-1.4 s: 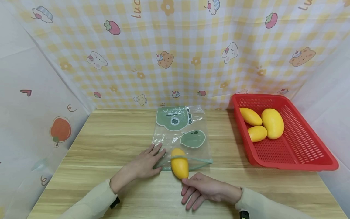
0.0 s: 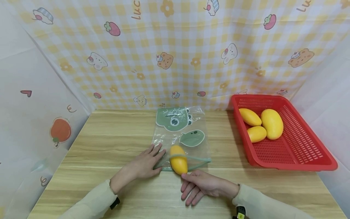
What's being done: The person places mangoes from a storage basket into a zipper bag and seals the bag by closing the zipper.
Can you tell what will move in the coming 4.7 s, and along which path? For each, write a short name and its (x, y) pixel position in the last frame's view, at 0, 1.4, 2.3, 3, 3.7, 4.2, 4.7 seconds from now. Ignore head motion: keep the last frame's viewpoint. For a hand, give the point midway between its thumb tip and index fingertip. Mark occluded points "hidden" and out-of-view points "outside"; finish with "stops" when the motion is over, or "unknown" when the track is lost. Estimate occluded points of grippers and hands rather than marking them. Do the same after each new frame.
right hand: (179, 186) (178, 183) (178, 182) (178, 181) (179, 183) (187, 184) (195, 181)

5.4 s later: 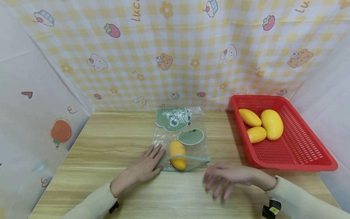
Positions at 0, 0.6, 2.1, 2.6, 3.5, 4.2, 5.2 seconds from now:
right hand: (206, 178) (220, 170) (243, 139) (252, 133) (257, 135) (253, 135) (251, 139)

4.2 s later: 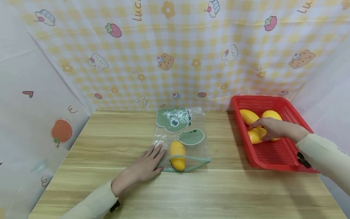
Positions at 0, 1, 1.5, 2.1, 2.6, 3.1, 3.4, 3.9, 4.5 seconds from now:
yellow mango: (256, 135) (256, 135) (257, 134) (266, 137) (276, 137) (280, 139) (276, 135) (269, 130) (260, 125)
right hand: (254, 136) (252, 140) (255, 138) (265, 140) (273, 140) (276, 141) (273, 136) (267, 129) (259, 125)

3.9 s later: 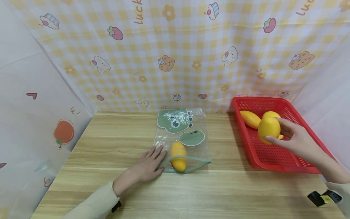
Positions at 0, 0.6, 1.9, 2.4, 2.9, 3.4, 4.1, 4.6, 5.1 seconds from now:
yellow mango: (269, 130) (259, 126) (243, 137) (237, 144) (230, 154) (227, 161) (221, 170) (219, 176) (214, 181)
right hand: (267, 130) (259, 125) (243, 135) (235, 141) (228, 152) (225, 160) (219, 169) (217, 174) (212, 179)

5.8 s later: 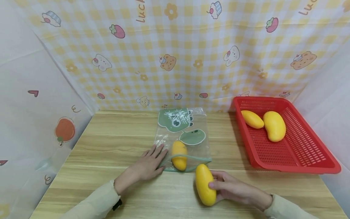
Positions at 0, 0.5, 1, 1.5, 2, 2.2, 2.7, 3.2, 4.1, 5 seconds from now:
yellow mango: (206, 184) (199, 185) (195, 184) (193, 181) (193, 178) (193, 178) (193, 176) (193, 172) (188, 165) (188, 164)
right hand: (202, 183) (196, 184) (193, 185) (191, 187) (191, 185) (192, 185) (193, 183) (194, 183) (190, 185) (171, 189)

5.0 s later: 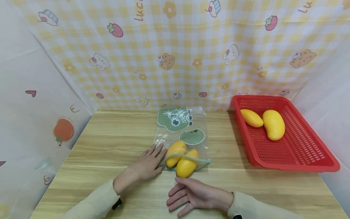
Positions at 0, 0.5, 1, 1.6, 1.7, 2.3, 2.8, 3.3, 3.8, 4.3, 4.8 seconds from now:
yellow mango: (187, 164) (187, 164) (188, 163) (191, 162) (191, 161) (193, 160) (191, 160) (190, 160) (191, 160) (193, 158) (194, 157)
right hand: (170, 189) (165, 189) (169, 187) (176, 186) (178, 186) (184, 185) (187, 183) (177, 184) (179, 184) (187, 182) (191, 180)

